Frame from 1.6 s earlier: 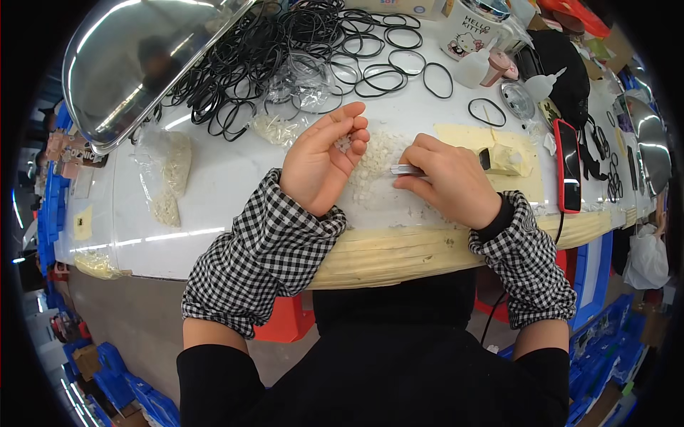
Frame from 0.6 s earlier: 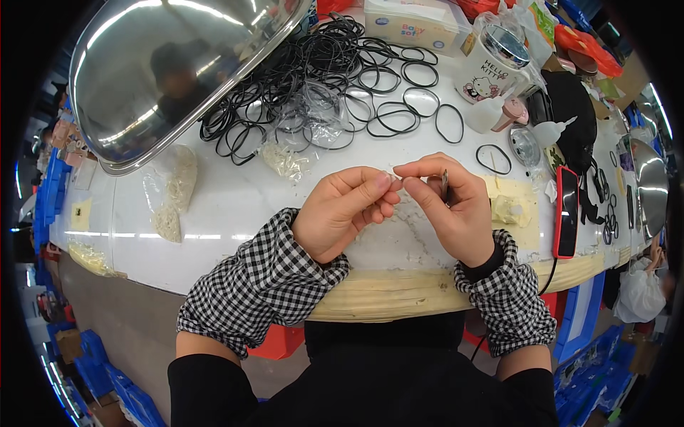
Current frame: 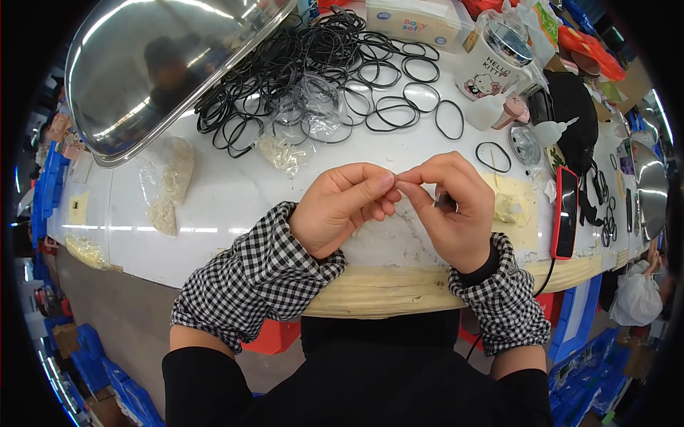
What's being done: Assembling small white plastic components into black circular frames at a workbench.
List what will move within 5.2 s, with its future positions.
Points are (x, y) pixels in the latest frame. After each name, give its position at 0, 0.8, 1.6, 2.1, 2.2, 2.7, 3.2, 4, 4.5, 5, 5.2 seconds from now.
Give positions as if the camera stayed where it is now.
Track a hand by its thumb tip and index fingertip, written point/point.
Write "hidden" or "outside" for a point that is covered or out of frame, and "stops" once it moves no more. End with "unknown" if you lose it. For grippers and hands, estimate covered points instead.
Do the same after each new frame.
metal tweezers: (445, 201) (414, 187) (409, 195) (410, 197) (410, 197) (410, 198) (410, 198) (457, 166) (411, 195) (422, 179) (423, 183)
tiny white plastic piece: (395, 178) (396, 186) (394, 196) (395, 199) (394, 199) (396, 199) (396, 199) (391, 179) hidden hidden hidden
left hand: (381, 178)/(396, 185) (379, 178)/(390, 184) (382, 188)/(394, 196) (385, 188)/(395, 199) (384, 189)/(393, 198) (384, 191)/(391, 201) (383, 191)/(392, 200) (382, 176)/(383, 192) (347, 151)/(357, 147) (379, 169)/(391, 179) (387, 180)/(399, 194)
right hand: (414, 188)/(410, 173) (392, 200)/(416, 197) (389, 206)/(416, 203) (389, 207)/(414, 204) (388, 207)/(414, 202) (389, 208)/(415, 203) (389, 208)/(416, 203) (428, 166)/(446, 180) (408, 211)/(416, 203) (411, 186)/(422, 176) (409, 186)/(416, 174)

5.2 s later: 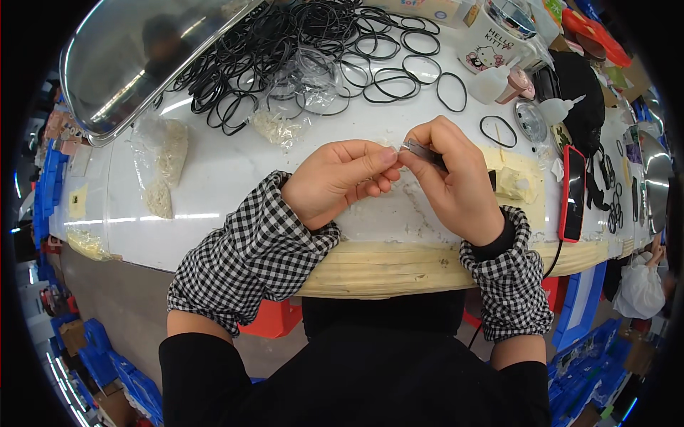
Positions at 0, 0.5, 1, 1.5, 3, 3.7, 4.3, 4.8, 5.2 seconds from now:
metal tweezers: (424, 154) (445, 161) (461, 155) (412, 178) (436, 166) (407, 156) stops
handful of small white plastic pieces: hidden hidden (368, 172) (348, 157) hidden (372, 179) stops
left hand: (386, 152)/(399, 166) (383, 146)/(397, 155) (378, 139)/(396, 148) (353, 123)/(365, 131) (382, 148)/(395, 159) (369, 133)/(393, 154) (372, 135)/(394, 154) stops
right hand: (410, 157)/(417, 144) (407, 158)/(406, 142) (419, 146)/(422, 140) (415, 188)/(423, 181) (403, 166)/(414, 156) (385, 165)/(413, 173) stops

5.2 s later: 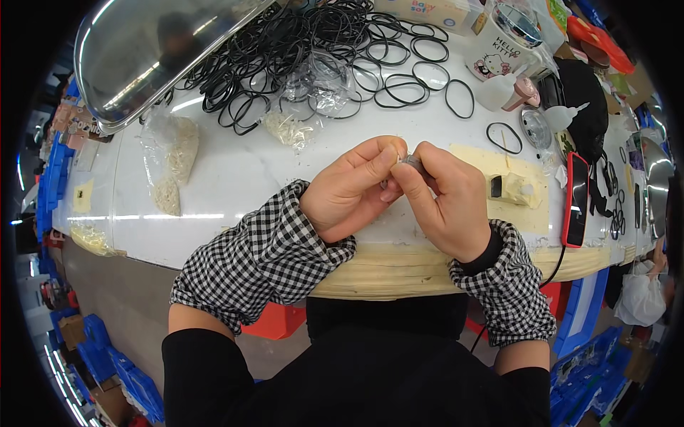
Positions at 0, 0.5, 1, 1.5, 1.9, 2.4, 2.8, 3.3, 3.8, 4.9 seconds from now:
metal tweezers: (413, 162) (414, 177) (446, 156) (450, 164) (427, 158) (421, 161) (418, 163) (424, 167) (413, 167) (446, 156)
handful of small white plastic pieces: (384, 185) (350, 145) (369, 168) hidden hidden hidden hidden hidden (350, 148) (379, 183)
left hand: (385, 142)/(404, 163) (354, 119)/(363, 117) (381, 135)/(400, 147) (392, 146)/(404, 158) (387, 148)/(400, 153) (389, 152)/(399, 157) (390, 152)/(399, 158) (389, 151)/(397, 155) (349, 127)/(356, 122) (395, 151)/(408, 166)
right hand: (396, 170)/(420, 177) (409, 188)/(420, 183) (420, 162)/(428, 152) (417, 166)/(425, 156) (404, 170)/(432, 172) (402, 170)/(429, 173) (400, 172)/(429, 179) (403, 177)/(433, 181) (408, 181)/(414, 173) (413, 159)/(418, 155)

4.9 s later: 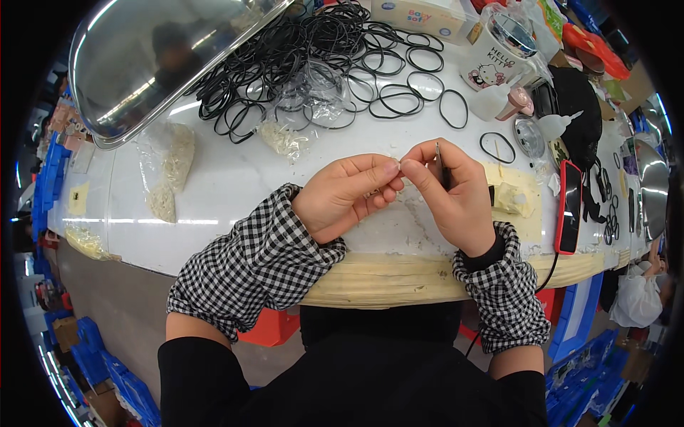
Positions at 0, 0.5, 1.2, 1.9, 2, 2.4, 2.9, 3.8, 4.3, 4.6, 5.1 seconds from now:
metal tweezers: (439, 167) (435, 176) (438, 177) (427, 179) (432, 176) (428, 212) (415, 241) (434, 176) (413, 161) (409, 170) (407, 173)
handful of small white plastic pieces: (373, 193) (371, 188) hidden hidden hidden (347, 164) (348, 169) hidden hidden hidden hidden
left hand: (389, 162)/(401, 176) (384, 155)/(394, 169) (383, 157)/(388, 171) (381, 157)/(392, 162) (374, 148)/(384, 153) (360, 134)/(368, 136) (363, 139)/(372, 142) (378, 160)/(390, 168) (374, 154)/(389, 163) (377, 162)/(387, 166) (376, 164)/(382, 168)
right hand: (406, 170)/(411, 166) (406, 171)/(416, 169) (407, 175)/(408, 163) (406, 176)/(412, 168) (410, 170)/(415, 163) (428, 222)/(434, 213) (428, 241)/(430, 232) (413, 177)/(408, 161) (392, 176)/(411, 174) (389, 178)/(419, 188) (389, 182)/(417, 189)

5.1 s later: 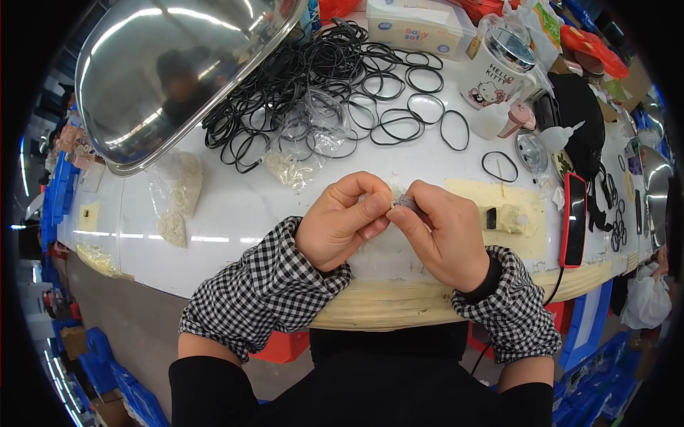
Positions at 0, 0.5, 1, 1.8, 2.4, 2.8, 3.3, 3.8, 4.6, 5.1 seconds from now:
metal tweezers: (408, 203) (408, 206) (414, 209) (446, 202) (434, 197) (430, 203) (429, 213) (430, 222) (411, 203) (412, 207)
tiny white plastic piece: hidden hidden hidden hidden hidden (406, 194) (398, 192) (394, 190) (395, 203) (398, 207)
left hand: (377, 195)/(383, 199) (378, 196)/(384, 201) (382, 196)/(388, 204) (372, 180)/(382, 177) (375, 177)/(386, 178) (389, 195)/(402, 203) (387, 191)/(396, 201) (383, 188)/(396, 195) (383, 196)/(396, 201) (386, 200)/(396, 210)
right hand: (390, 213)/(419, 217) (387, 219)/(417, 217) (395, 222)/(428, 219) (453, 212)/(460, 205) (440, 200)/(444, 191) (417, 202)/(418, 190) (425, 210)/(410, 194) (407, 214)/(407, 195) (391, 213)/(418, 217) (391, 218)/(421, 216)

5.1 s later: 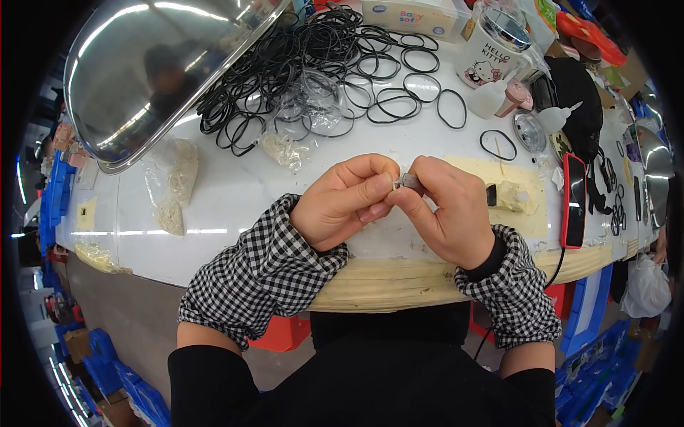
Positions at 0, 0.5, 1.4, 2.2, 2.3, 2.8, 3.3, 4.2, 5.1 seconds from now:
metal tweezers: (410, 183) (413, 193) (425, 187) (433, 178) (438, 180) (440, 185) (447, 185) (445, 193) (412, 181)
handful of small white plastic pieces: hidden hidden (356, 176) (377, 204) hidden hidden hidden hidden hidden
left hand: (384, 175)/(394, 185) (384, 174)/(393, 186) (359, 152)/(372, 149) (387, 172)/(404, 185) (385, 171)/(401, 183) (385, 169)/(394, 177) (384, 170)/(395, 175) (384, 166)/(395, 175) (383, 174)/(396, 183)
right hand: (390, 193)/(420, 192) (394, 204)/(426, 200) (430, 199)/(433, 190) (410, 182)/(414, 172) (408, 182)/(416, 171) (408, 186)/(416, 176) (417, 178)/(413, 165) (425, 190)/(407, 166) (391, 192)/(423, 197)

